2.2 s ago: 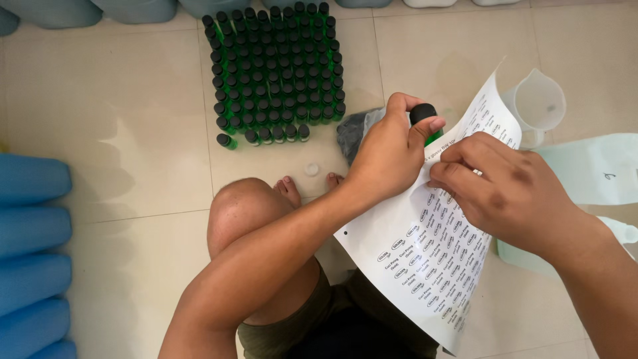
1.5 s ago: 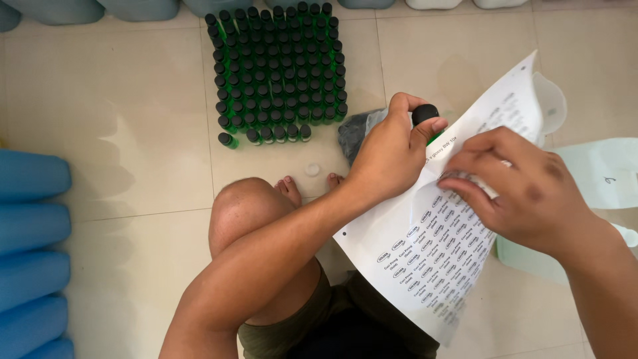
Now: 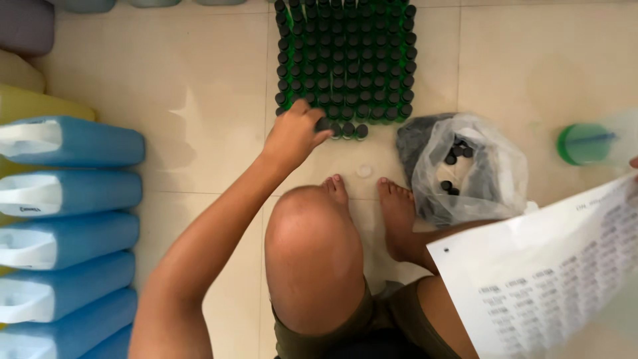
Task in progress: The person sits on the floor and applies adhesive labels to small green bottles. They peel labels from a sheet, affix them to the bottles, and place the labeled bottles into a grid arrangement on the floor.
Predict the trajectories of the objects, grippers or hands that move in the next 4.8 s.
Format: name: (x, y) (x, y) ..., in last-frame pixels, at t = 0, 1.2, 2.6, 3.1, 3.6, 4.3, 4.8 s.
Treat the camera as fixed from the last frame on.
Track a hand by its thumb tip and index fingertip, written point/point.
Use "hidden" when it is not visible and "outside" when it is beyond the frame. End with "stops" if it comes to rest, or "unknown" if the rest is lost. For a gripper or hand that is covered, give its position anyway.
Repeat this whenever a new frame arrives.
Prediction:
white printed label sheet: (548, 279) hidden (541, 235) (548, 228) (535, 218) (545, 202) (535, 199)
small green bottle with black cap: (320, 127) (296, 128) (299, 144) stops
left hand: (328, 135)/(321, 118) (303, 128)/(296, 129) (517, 266)/(517, 243) (511, 249)/(524, 244) (497, 238)/(496, 244) (492, 228)/(495, 236) (492, 227)/(478, 230)

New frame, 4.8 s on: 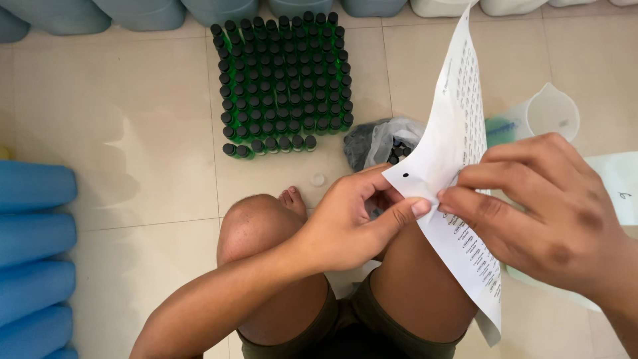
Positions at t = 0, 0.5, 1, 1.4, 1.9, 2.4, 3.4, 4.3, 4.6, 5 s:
white printed label sheet: (454, 175) (445, 181) (444, 183) (445, 216) (449, 207) (449, 198) (446, 199) (451, 194) (458, 186) (458, 209)
left hand: (425, 204)/(416, 209) (425, 206)/(420, 204) (423, 203)/(412, 210) (422, 205)/(400, 210) (430, 208)/(426, 203) (435, 220)/(431, 213) (441, 231)/(427, 210) (432, 216)/(429, 198) (432, 208)/(413, 202) (439, 220)/(449, 215)
right hand: (447, 198)/(452, 198) (458, 195)/(447, 202) (463, 207)/(440, 201) (455, 198)/(440, 200) (453, 202)/(453, 194) (454, 210)/(457, 209) (462, 213)/(461, 222) (482, 206)/(473, 196) (502, 209)/(502, 154) (479, 167)/(442, 115)

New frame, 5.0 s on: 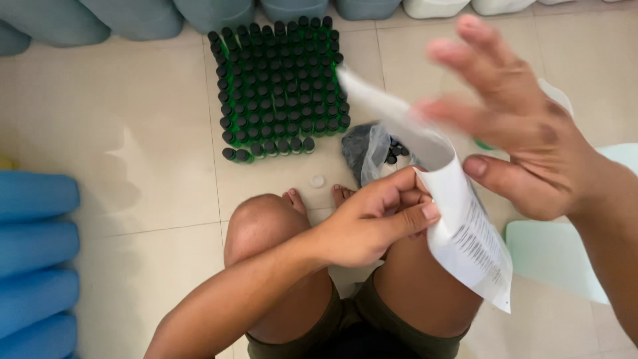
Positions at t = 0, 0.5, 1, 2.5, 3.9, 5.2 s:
white printed label sheet: (454, 199) (492, 221) (484, 244) (462, 210) (484, 232) (466, 213)
small green bottle with black cap: (243, 157) (243, 157) (243, 157) (242, 152) (336, 187) (345, 181)
left hand: (435, 211)/(444, 205) (421, 214)/(431, 206) (393, 192)/(385, 196) (238, 151)/(237, 149) (358, 194)/(352, 165) (399, 181)/(378, 172)
right hand: (471, 157)/(435, 107) (518, 123)/(553, 142) (441, 186)/(428, 167) (459, 265)/(432, 215) (461, 245)/(465, 205) (420, 211)/(410, 204)

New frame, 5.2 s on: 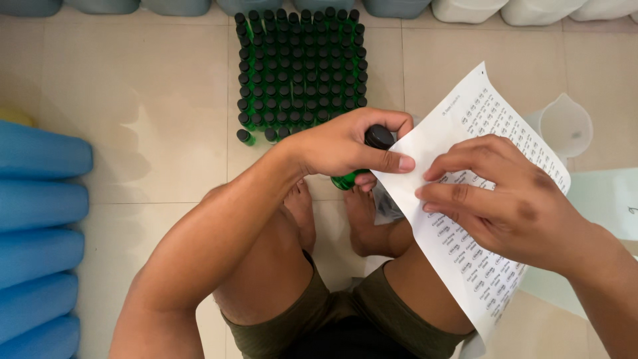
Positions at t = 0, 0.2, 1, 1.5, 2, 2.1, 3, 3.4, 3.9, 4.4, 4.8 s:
white printed label sheet: (478, 199) (478, 201) (481, 215) stops
small green bottle with black cap: (361, 160) (361, 160) (346, 130) (357, 60) (376, 49) (378, 51) (387, 35) (392, 36) (390, 37) (393, 37) (395, 39)
small white adhesive label: hidden hidden (408, 120) (408, 74) (398, 58) stops
left hand: (413, 167)/(392, 158) (414, 169)/(391, 159) (395, 128)/(373, 125) (360, 77)/(361, 25) (359, 59)/(371, 24) (361, 56)/(373, 22) (379, 50)/(385, 8) (382, 53)/(391, 10) (381, 54)/(389, 11) (388, 63)/(389, 12) (391, 65)/(391, 15)
right hand: (430, 200)/(421, 192) (443, 191)/(428, 200) (423, 110)/(425, 109) (421, 72)/(426, 62) (420, 58)/(413, 60) (423, 60)/(416, 60) (412, 39)/(396, 45) (416, 42)/(394, 42) (413, 42)/(393, 44) (417, 46)/(396, 41) (409, 50)/(417, 25)

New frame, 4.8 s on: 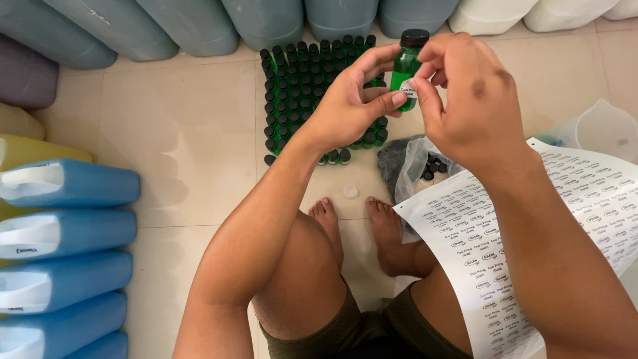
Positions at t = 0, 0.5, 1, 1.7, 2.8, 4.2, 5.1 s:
small green bottle with black cap: (407, 70) (407, 69) (407, 66) (410, 63) (412, 60) (413, 58) (408, 63)
small white adhesive label: (409, 89) (409, 86) (414, 82) (414, 91) (415, 82) (416, 78) (408, 82)
left hand: (404, 94)/(402, 48) (403, 95)/(402, 46) (406, 93)/(400, 42) (401, 88)/(403, 43) (402, 84)/(403, 39) (408, 88)/(405, 39) (403, 77)/(402, 39)
right hand: (421, 81)/(426, 59) (436, 67)/(440, 56) (425, 84)/(430, 88) (424, 92)/(429, 94) (426, 80)/(432, 86) (425, 77)/(430, 86) (419, 90)/(431, 70)

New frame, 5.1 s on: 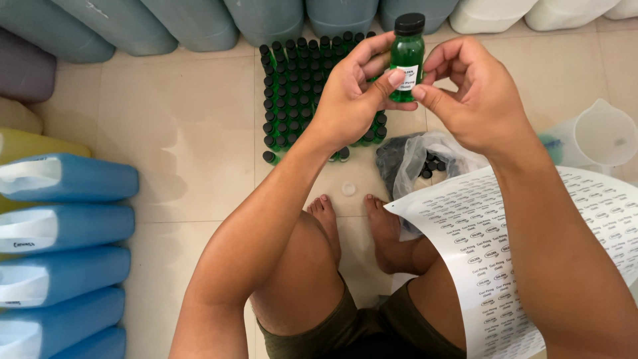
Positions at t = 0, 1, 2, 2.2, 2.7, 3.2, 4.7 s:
small green bottle with black cap: (407, 60) (404, 58) (274, 145) (269, 154) (279, 160) (281, 162) hidden
left hand: (402, 74)/(402, 35) (405, 79)/(414, 38) (280, 154)/(276, 135) (270, 163)/(268, 149) (279, 166)/(272, 159) (276, 167)/(272, 160) (283, 157)/(268, 155)
right hand: (417, 87)/(430, 68) (413, 79)/(406, 51) (403, 110)/(399, 105) (400, 111)/(398, 109) (398, 124)/(396, 123) (400, 131)/(399, 128) (417, 116)/(409, 112)

